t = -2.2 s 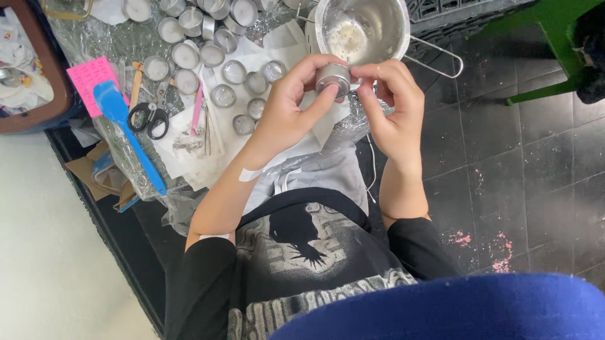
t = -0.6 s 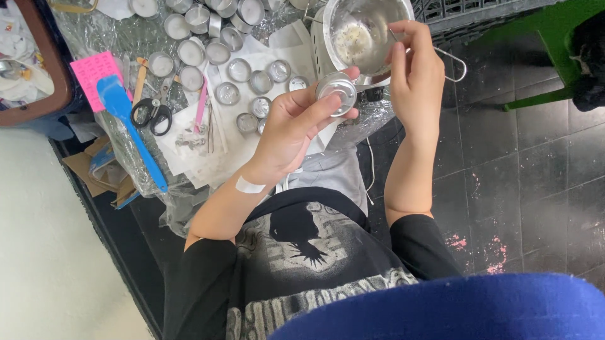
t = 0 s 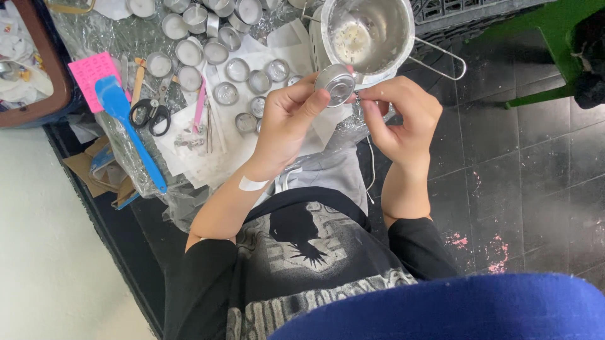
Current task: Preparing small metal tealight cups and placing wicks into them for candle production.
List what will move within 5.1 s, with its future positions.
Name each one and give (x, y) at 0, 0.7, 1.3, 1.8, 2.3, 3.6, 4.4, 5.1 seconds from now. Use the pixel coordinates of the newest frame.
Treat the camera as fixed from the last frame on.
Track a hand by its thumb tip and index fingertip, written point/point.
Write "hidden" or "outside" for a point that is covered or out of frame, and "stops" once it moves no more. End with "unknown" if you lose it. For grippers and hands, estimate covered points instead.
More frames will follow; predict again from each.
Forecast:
small metal tealight cup: (336, 85) (338, 81) (337, 75) (336, 73) (335, 70) (354, 71) (374, 58) (367, 62)
thin metal pin tool: (356, 93) (359, 89) (351, 90) (346, 90) (341, 90) (372, 69) (393, 56) (382, 60)
left hand: (325, 93)/(347, 87) (334, 93)/(348, 98) (333, 90)/(343, 93) (330, 87)/(338, 88) (329, 85)/(338, 82) (347, 85)/(356, 61) (367, 67)/(379, 59) (362, 75)/(372, 67)
right hand: (368, 93)/(369, 90) (364, 82)/(369, 78) (359, 86)/(360, 83) (354, 91)/(356, 88) (346, 93)/(348, 88) (378, 75)/(382, 70) (398, 62)/(402, 58) (389, 67)/(392, 63)

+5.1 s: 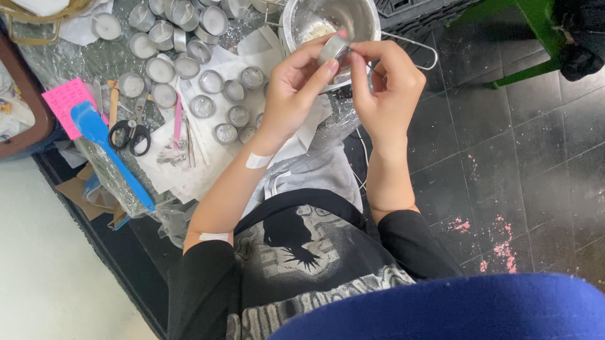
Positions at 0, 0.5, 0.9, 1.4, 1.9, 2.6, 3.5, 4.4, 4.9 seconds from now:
small metal tealight cup: (334, 51) (330, 54) (335, 62) (333, 53) (341, 40) (334, 51) (236, 101) (258, 92) (257, 93)
small metal tealight cup: hidden hidden hidden hidden hidden hidden (258, 92) (284, 95) (312, 96)
thin metal pin tool: (348, 48) (342, 56) (350, 56) (359, 56) (363, 41) hidden hidden hidden hidden
left hand: (330, 65)/(339, 56) (330, 69)/(337, 64) (326, 74)/(335, 54) (333, 70)/(325, 60) (348, 63)/(341, 1) (337, 65)/(343, 30) (250, 113)/(230, 89) (272, 104)/(257, 77) (285, 104)/(278, 104)
right hand: (355, 54)/(358, 50) (347, 60)/(349, 57) (356, 63)/(358, 60) (362, 61)/(366, 56) (368, 47)/(371, 40) (352, 31)/(355, 17) (257, 92)/(254, 75) (291, 106)/(295, 90) (331, 102)/(333, 84)

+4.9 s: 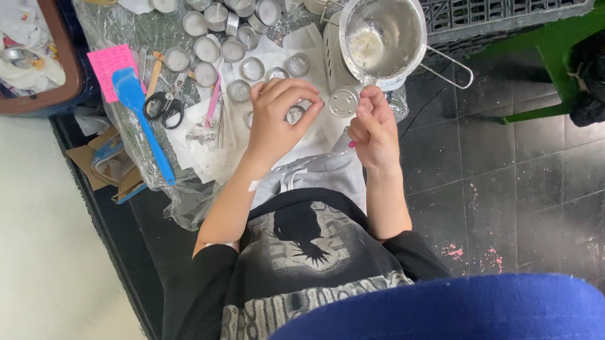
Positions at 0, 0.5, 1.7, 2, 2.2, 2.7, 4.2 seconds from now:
small metal tealight cup: (343, 102) (382, 90) (350, 84) (339, 81) (337, 80) (357, 69) (352, 66)
thin metal pin tool: hidden hidden (362, 100) (387, 82) (404, 69) (378, 69) (364, 77)
left hand: (320, 106)/(313, 105) (381, 50)/(374, 46) (348, 102)/(353, 92) (337, 94)/(342, 87) (336, 93)/(341, 85) (351, 82)/(359, 73) (352, 85)/(355, 76)
right hand: (361, 110)/(365, 94) (388, 108)/(409, 97) (371, 100)/(374, 94) (393, 68)/(387, 56) (390, 58)/(396, 60) (381, 78)/(389, 59) (373, 81)/(371, 76)

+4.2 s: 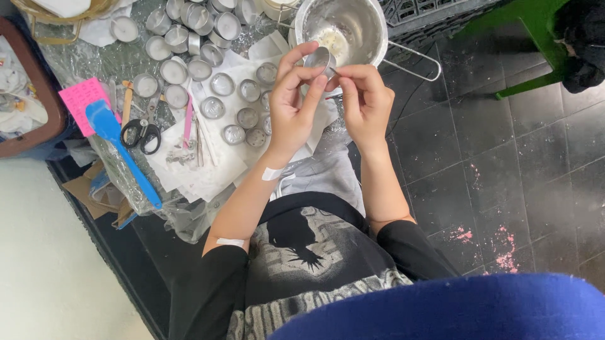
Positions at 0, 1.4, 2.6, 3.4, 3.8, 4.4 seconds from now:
right hand: (344, 75)/(340, 70) (340, 80)/(339, 74) (342, 77)/(341, 73) (342, 77)/(341, 70) (338, 82)/(337, 77) (350, 68)/(349, 62)

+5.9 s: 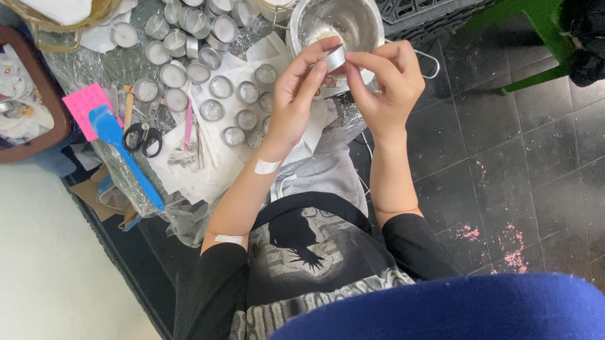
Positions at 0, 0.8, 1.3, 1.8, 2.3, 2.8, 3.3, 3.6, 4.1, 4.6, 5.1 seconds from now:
small metal tealight cup: (334, 59) (351, 37) (363, 49) (350, 61) (344, 101) (279, 117) (278, 119) hidden hidden hidden hidden
small metal tealight cup: (255, 139) (255, 139) (255, 139) (255, 139) (255, 139) (237, 125) (235, 128) (264, 127) (269, 129) stops
thin metal pin tool: hidden hidden hidden hidden hidden hidden hidden (328, 104) (307, 115) (310, 118) (313, 117)
left hand: (320, 66)/(335, 57) (328, 52)/(337, 36) (291, 69)/(298, 25) (273, 143)/(272, 130) (273, 134)/(261, 117) (260, 133)/(254, 127) (268, 130)/(252, 98) (291, 131)/(288, 99) (293, 136)/(291, 93) (295, 139)/(292, 94) (298, 139)/(293, 93)
right hand: (348, 62)/(354, 54) (365, 53)/(363, 48) (382, 59)/(379, 54) (363, 58)/(373, 66) (336, 88)/(346, 78) (292, 126)/(291, 111) (328, 114)/(337, 94) (332, 111)/(334, 101) (316, 119)/(315, 113) (317, 119)/(317, 114) (321, 119)/(320, 114)

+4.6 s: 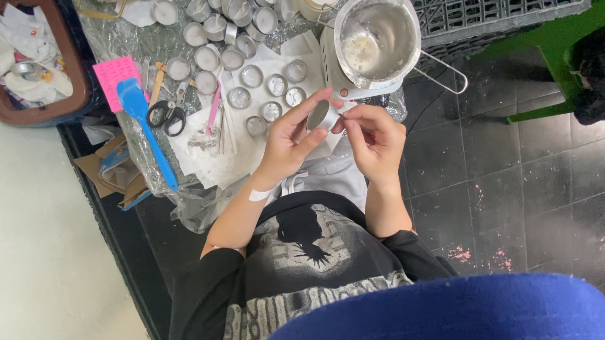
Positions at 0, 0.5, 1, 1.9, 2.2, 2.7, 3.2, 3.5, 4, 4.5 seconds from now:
small metal tealight cup: (323, 116) (327, 115) (357, 74) (372, 69) (379, 73) (384, 72) (383, 73) (389, 76) (391, 70) (397, 66)
thin metal pin tool: (340, 115) (344, 116) (364, 86) (359, 90) (369, 82) (368, 92) (363, 94) (370, 89) (375, 79) (379, 77)
left hand: (326, 134)/(328, 89) (328, 134)/(330, 89) (350, 94)/(351, 55) (355, 87)/(356, 45) (351, 91)/(354, 79) (356, 95)/(359, 96) (355, 96)/(355, 97) (356, 98)/(356, 103) (357, 91)/(359, 94) (364, 86)/(365, 91)
right hand: (347, 117)/(348, 112) (350, 118)/(351, 114) (371, 90)/(374, 84) (367, 92)/(369, 86) (372, 83)/(376, 78) (374, 95)/(377, 90) (369, 95)/(373, 89) (374, 91)/(380, 85) (380, 82)/(384, 78) (383, 79)/(389, 74)

